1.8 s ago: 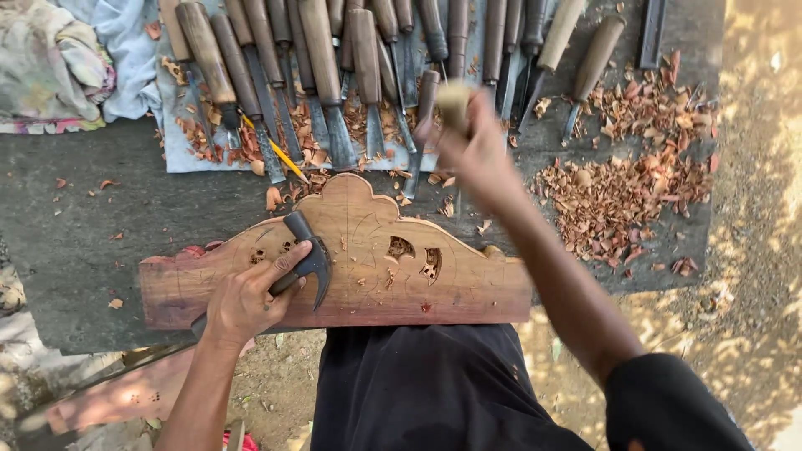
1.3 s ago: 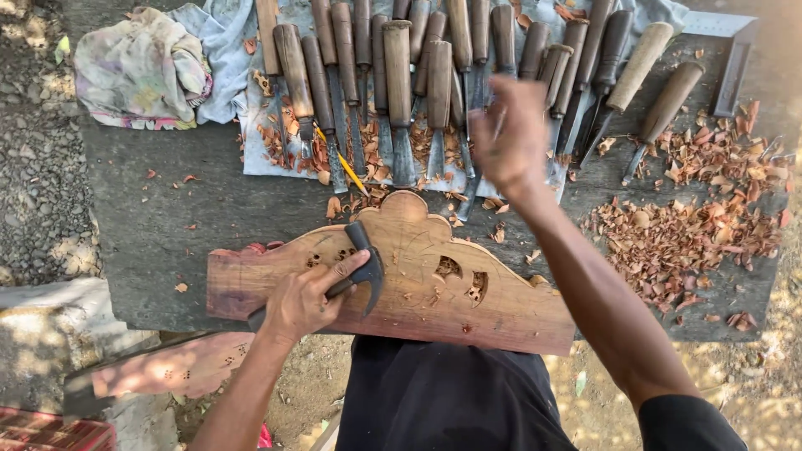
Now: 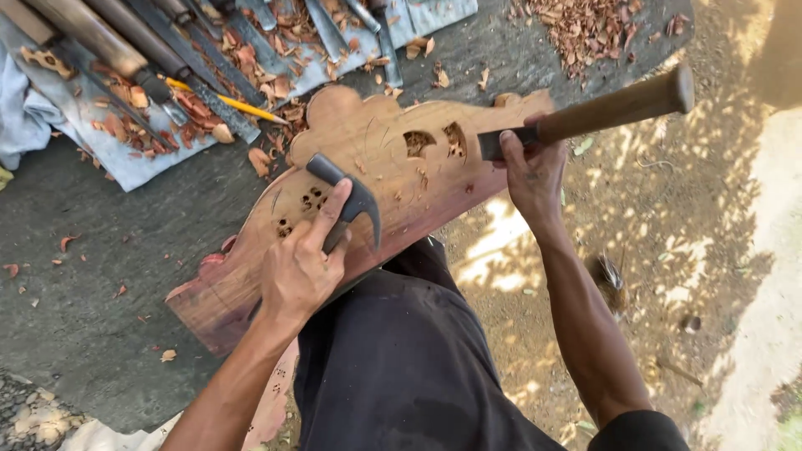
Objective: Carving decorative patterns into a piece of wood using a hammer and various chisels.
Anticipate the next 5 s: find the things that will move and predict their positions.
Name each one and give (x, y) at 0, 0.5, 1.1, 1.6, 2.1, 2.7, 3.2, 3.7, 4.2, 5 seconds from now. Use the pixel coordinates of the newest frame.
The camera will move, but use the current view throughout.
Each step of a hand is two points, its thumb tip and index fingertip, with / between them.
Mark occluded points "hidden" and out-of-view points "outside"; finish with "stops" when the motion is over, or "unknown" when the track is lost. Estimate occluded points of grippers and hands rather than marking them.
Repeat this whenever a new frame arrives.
claw hammer: (341, 210) (357, 177) (544, 149) (652, 127) (489, 147) (328, 189) (343, 200) (343, 196) (345, 194) (506, 111)
large chisel with long pale handle: (583, 119) (556, 136) hidden hidden hidden (501, 127) (483, 61) (528, 132) (527, 132) (513, 136)
left hand: (345, 238)/(343, 182) (361, 214)/(349, 136) (538, 124)/(670, 100) (695, 130)/outside (543, 150)/(601, 134) (327, 217)/(333, 161) (342, 222)/(353, 175) (344, 224)/(351, 170) (344, 220)/(351, 169) (481, 149)/(510, 34)
right hand: (506, 138)/(523, 125) (485, 133)/(501, 125) (470, 119)/(492, 99) (447, 168)/(466, 143) (454, 157)/(471, 124) (474, 116)/(485, 143) (463, 45)/(473, 61) (516, 106)/(516, 127) (512, 107)/(512, 128) (501, 120)/(500, 139)

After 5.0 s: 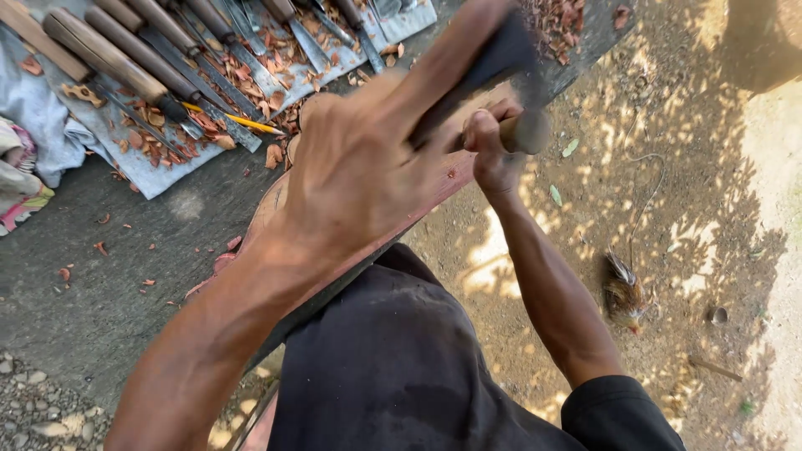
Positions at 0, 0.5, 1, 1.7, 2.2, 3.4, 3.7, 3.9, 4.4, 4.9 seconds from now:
claw hammer: (476, 81) outside (513, 136) (337, 222) (346, 217) (333, 217) (324, 210) (339, 210) (363, 231) (367, 223)
carved wooden panel: (370, 188) (370, 188) (370, 188) (370, 188) (370, 188) (383, 158) (420, 163) (432, 167) (457, 165) (448, 173)
large chisel with long pale handle: (501, 133) hidden hidden (462, 183) (476, 42) outside stops
left hand: (463, 124)/(465, 11) (687, 113)/outside (475, 158)/(551, 96) (353, 239)/(333, 201) (356, 239)/(340, 194) (345, 246)/(334, 203) (342, 221)/(294, 193) (355, 224)/(315, 189) (380, 236)/(337, 213) (382, 228)/(345, 205)
right hand: (486, 116)/(487, 134) (493, 96)/(488, 88) (464, 107)/(481, 100) (462, 136)/(480, 147) outside (500, 156)/(496, 112) (434, 239)/(394, 205) (513, 300)/(468, 310) (527, 163)/(479, 117) (588, 258)/(556, 264)

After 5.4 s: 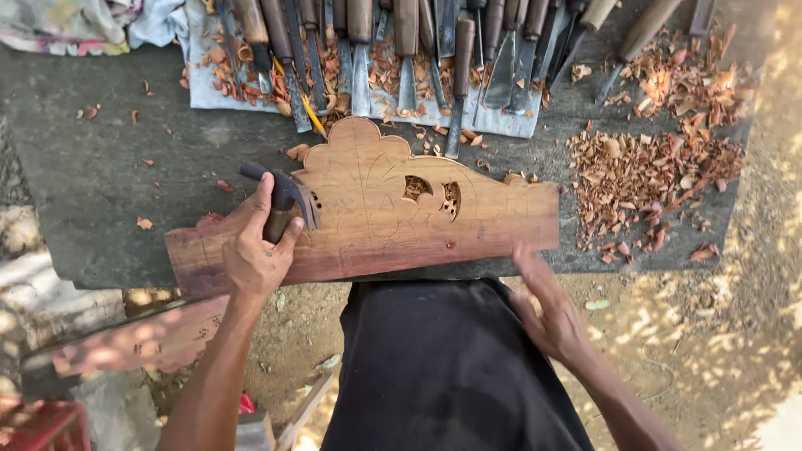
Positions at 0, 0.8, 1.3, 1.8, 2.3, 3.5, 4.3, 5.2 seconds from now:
claw hammer: (283, 203) (270, 196) (295, 209) (304, 201) (298, 207) (328, 357) (376, 360) (355, 383)
carved wooden panel: (366, 215) (353, 206) (369, 219) (375, 222) stops
narrow chisel with dark brown handle: (460, 88) (460, 88) (460, 88) (460, 88) (471, 103) (424, 269) (439, 259) (436, 268)
left hand: (301, 224)/(268, 176) (285, 214)/(252, 163) (310, 231)/(283, 179) (315, 226)/(294, 173) (311, 227)/(288, 177) (371, 348)/(351, 352) (424, 349)/(401, 353) (394, 370)/(376, 356)
right hand: (513, 297)/(517, 252) (517, 268)/(547, 243) (521, 264)/(548, 198) (454, 116)/(469, 91) (475, 109)/(488, 84) (416, 318)/(417, 289) (429, 302)/(433, 273) (432, 298)/(428, 275)

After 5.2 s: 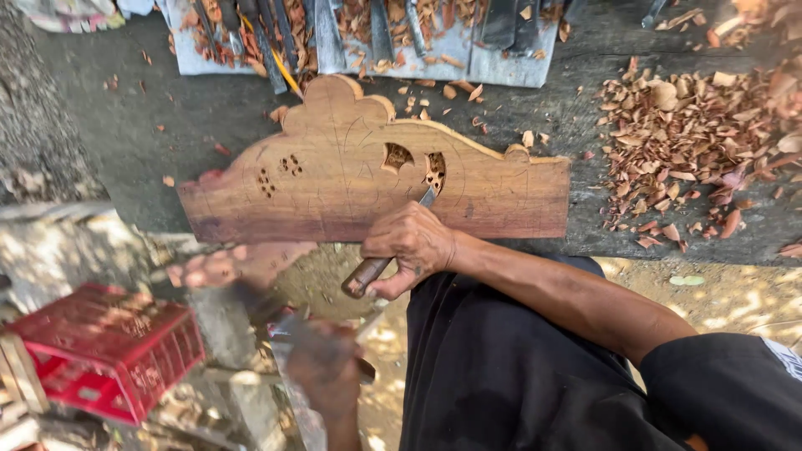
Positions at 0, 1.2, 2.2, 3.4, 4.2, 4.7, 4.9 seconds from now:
claw hammer: (301, 345) (337, 312) (321, 325) (368, 304) (313, 124) (303, 129) (303, 131)
narrow chisel with dark brown handle: (391, 244) (430, 173) (391, 230) (396, 238) (378, 222) (352, 201) (373, 178)
left hand: (348, 334)/(327, 321) (365, 319)/(364, 320) (361, 329)/(358, 338) (370, 322)/(354, 309) (333, 150)/(319, 162) (326, 155)/(312, 171) (323, 154)/(308, 168)
right hand: (375, 280)/(379, 252) (460, 121)/(447, 155) (366, 241)/(398, 248) (367, 224)/(401, 236) (384, 252)/(385, 219) (358, 230)/(378, 201) (390, 168)/(398, 188)

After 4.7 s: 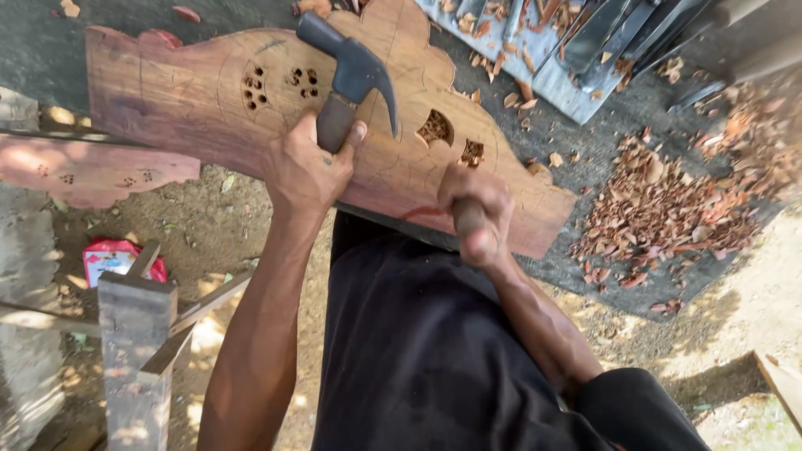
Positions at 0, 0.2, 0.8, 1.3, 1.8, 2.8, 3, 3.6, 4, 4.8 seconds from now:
claw hammer: (348, 88) (351, 90) (352, 88) (342, 95) (337, 97) (329, 296) (327, 306) (246, 440) (339, 413) (384, 287)
narrow chisel with dark brown handle: (470, 207) (486, 187) (463, 194) (486, 122) (474, 170) (455, 250) (456, 246) (443, 231) (447, 224) (449, 234)
left hand: (368, 130)/(335, 139) (367, 128)/(333, 135) (363, 128)/(327, 143) (358, 132)/(324, 143) (354, 133)/(321, 143) (381, 308)/(367, 324) (378, 311)/(367, 331) (368, 394)/(349, 413) (408, 321)/(390, 304) (390, 298)/(370, 285)
right hand: (485, 243)/(448, 207) (531, 188)/(466, 199) (460, 165)/(449, 202) (495, 72)/(496, 96) unknown

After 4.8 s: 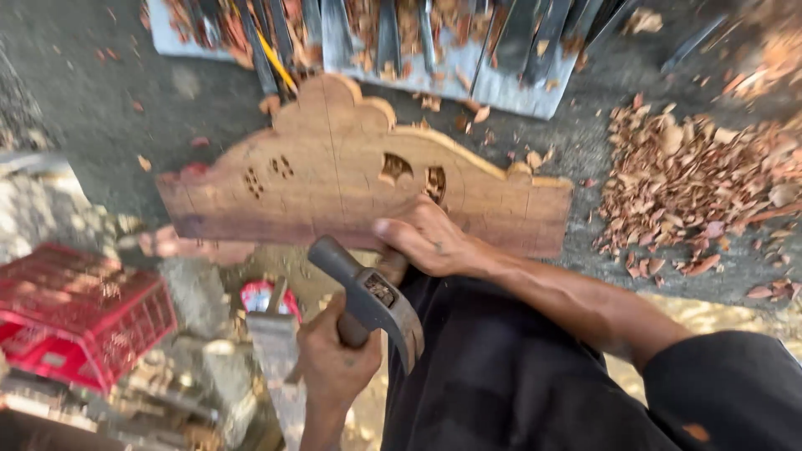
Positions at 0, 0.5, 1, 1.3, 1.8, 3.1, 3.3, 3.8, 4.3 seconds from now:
claw hammer: (366, 303) (264, 138) (270, 134) (185, 96) (64, 71) (80, 113) (213, 165) (49, 180) (241, 119)
narrow chisel with dark brown handle: (403, 248) (425, 76) (318, 158) (253, 208) (326, 163) (338, 167) (338, 169) (328, 169) (371, 128)
left hand: (371, 312)/(353, 303) (293, 175)/(273, 183) (278, 170)/(258, 167) (214, 135)/(201, 128) (174, 124)/(138, 123) (168, 180)/(166, 176) (186, 180)/(178, 170) (121, 148)/(114, 135) (261, 151)/(250, 147)
right hand: (392, 221)/(414, 236) (403, 102)/(406, 103) unknown

